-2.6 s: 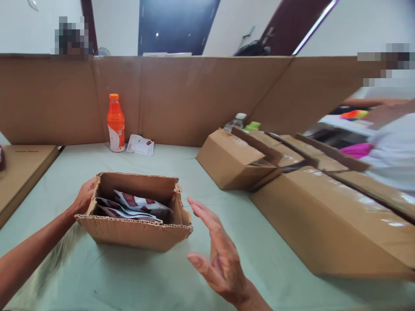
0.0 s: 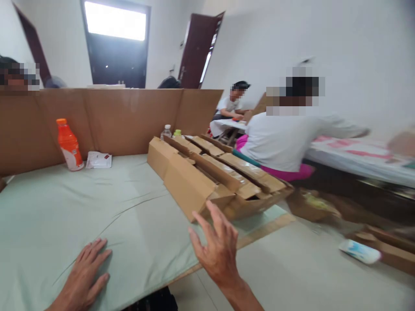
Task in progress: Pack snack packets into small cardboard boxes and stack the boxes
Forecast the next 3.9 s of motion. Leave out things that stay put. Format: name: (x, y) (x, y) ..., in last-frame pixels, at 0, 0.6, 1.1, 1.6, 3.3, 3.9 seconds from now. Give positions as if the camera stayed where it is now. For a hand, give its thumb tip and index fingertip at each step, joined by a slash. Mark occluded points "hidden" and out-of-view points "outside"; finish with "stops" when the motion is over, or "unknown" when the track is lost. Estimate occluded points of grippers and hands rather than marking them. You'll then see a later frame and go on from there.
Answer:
left hand: (105, 270)/(114, 253) outside/(121, 297) outside/(72, 296) outside outside outside
right hand: (189, 225)/(188, 212) (163, 282)/(153, 261) (164, 285)/(156, 265) (158, 283)/(150, 263) (158, 290)/(151, 282) (168, 288)/(161, 267)

